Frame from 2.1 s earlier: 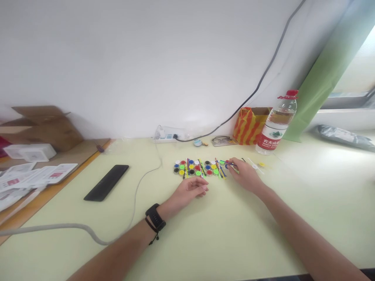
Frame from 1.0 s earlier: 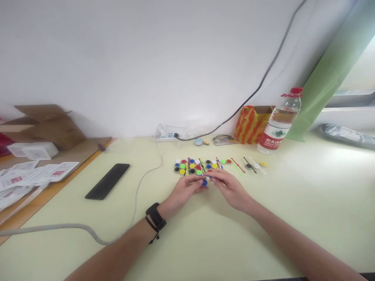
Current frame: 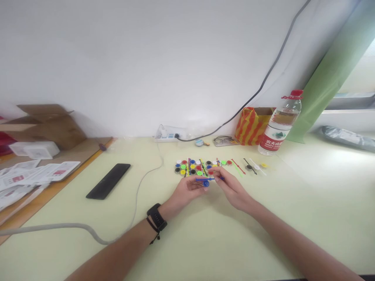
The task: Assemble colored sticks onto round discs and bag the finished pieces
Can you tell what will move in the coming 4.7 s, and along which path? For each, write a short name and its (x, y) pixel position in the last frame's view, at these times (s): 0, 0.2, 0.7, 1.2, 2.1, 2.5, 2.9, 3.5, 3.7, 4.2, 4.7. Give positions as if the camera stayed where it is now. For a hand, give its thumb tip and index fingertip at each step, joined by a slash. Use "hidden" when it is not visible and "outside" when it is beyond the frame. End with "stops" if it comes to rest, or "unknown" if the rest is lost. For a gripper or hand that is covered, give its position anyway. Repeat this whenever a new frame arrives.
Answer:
left hand: (210, 190)/(210, 179) (210, 187)/(210, 181) (211, 192)/(208, 186) (207, 185)/(202, 181) (207, 185)/(206, 183) (204, 180)/(203, 176) (204, 180)/(202, 177) (206, 181)/(204, 178) (207, 184)/(206, 179) (204, 180)/(204, 174) (205, 179)/(204, 175)
right hand: (217, 177)/(209, 172) (213, 182)/(207, 176) (211, 182)/(210, 172) (211, 182)/(208, 172) (214, 177)/(211, 174) (216, 179)/(211, 174) (215, 179)/(208, 176) (211, 182)/(214, 182) (210, 182)/(211, 182) (214, 178)/(213, 163) (211, 180)/(219, 186)

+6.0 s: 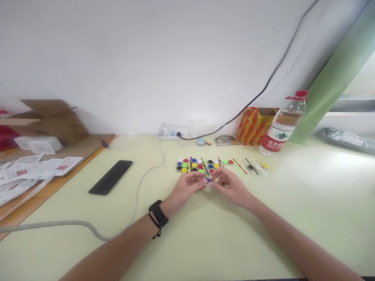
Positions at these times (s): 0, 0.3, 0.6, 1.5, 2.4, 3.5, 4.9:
blue plastic stick: (210, 183) (209, 184) (209, 185) (207, 182) (209, 186) (209, 182) (276, 152)
left hand: (208, 181)/(208, 177) (207, 179)/(207, 177) (207, 180)/(207, 179) (206, 179)/(207, 177) (209, 182)/(209, 178) (208, 181)/(207, 178) (212, 187)/(210, 187)
right hand: (211, 184)/(212, 177) (215, 183)/(215, 162) (215, 185)/(210, 175) (214, 185)/(211, 167) (212, 182)/(213, 177) (212, 185)/(216, 185) (272, 151)/(274, 154)

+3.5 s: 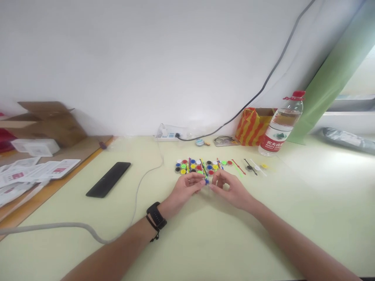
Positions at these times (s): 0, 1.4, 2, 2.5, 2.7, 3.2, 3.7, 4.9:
blue plastic stick: (208, 183) (275, 152) (249, 160) (251, 162) stops
blue round disc: (207, 182) hidden (249, 162) stops
green plastic stick: (238, 169) (238, 169) (238, 169) (239, 169) (245, 159) (265, 145) (258, 150) (229, 169)
left hand: (207, 182)/(206, 178) (211, 188)/(209, 188) (212, 188)/(211, 190) (212, 189)/(211, 190) stops
right hand: (211, 186)/(216, 186) (271, 151)/(273, 154) (252, 161)/(254, 164) (242, 169)/(239, 172) (245, 161)/(244, 162) (267, 148)/(261, 144) (253, 149)/(247, 156) (230, 170)/(233, 178)

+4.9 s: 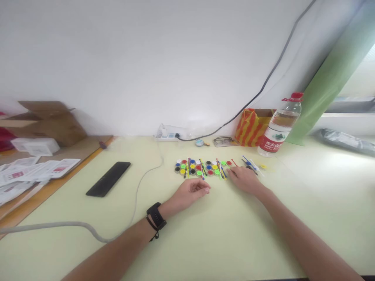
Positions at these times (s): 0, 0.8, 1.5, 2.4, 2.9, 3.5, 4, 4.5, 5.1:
green plastic stick: (228, 169) (231, 170) hidden (215, 196) (204, 187) (199, 186) (199, 186) (205, 183) (206, 186)
green round disc: (223, 163) (223, 163) (223, 163) (208, 196) (204, 190) (204, 183) (203, 182) (204, 185) (205, 187)
left hand: (211, 191)/(211, 192) (211, 191)/(210, 191) (212, 192)/(211, 192) (213, 201)/(213, 199) (213, 195)/(210, 192) (210, 187)/(209, 182) (208, 187)/(208, 180) (207, 188)/(207, 184) (210, 191)/(208, 188)
right hand: (229, 170)/(232, 178) (232, 169)/(237, 178) (237, 175)/(243, 185) (221, 204)/(228, 216) (217, 186)/(204, 188) (209, 186)/(207, 181) (212, 185)/(207, 179) stops

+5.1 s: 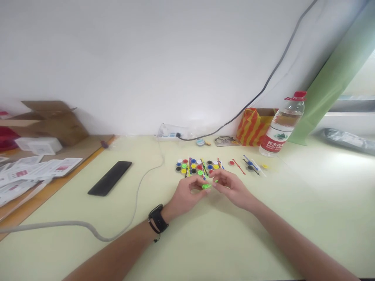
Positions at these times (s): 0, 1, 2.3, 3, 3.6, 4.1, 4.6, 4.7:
green round disc: (206, 187) (205, 179) (205, 179) (207, 180) (206, 179) (208, 183) (207, 180) (206, 179)
left hand: (211, 191)/(209, 188) (206, 181)/(204, 176) (206, 180)/(203, 177) (208, 182)/(205, 179) (208, 183)/(205, 179) (209, 184)/(206, 180) (207, 182)/(205, 178) (207, 180)/(204, 178)
right hand: (213, 183)/(210, 179) (214, 182)/(231, 197) (216, 178)/(223, 187) (213, 183)/(212, 166) (214, 180)/(222, 187) (212, 184)/(214, 178) (213, 180)/(214, 162) (214, 179)/(215, 162)

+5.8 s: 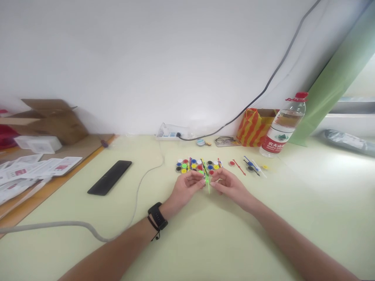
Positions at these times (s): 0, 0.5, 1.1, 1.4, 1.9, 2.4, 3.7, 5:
left hand: (208, 182)/(205, 178) (207, 181)/(204, 177) (208, 184)/(206, 180) (207, 182)/(204, 178) (208, 183)/(205, 179) (207, 182)/(204, 178) (209, 182)/(209, 181) (214, 197)/(214, 200)
right hand: (212, 184)/(214, 179) (214, 182)/(212, 166) (211, 185)/(214, 181) (212, 183)/(211, 171) (212, 181)/(217, 182) (212, 180)/(217, 192) (214, 184)/(220, 192) (245, 168)/(244, 170)

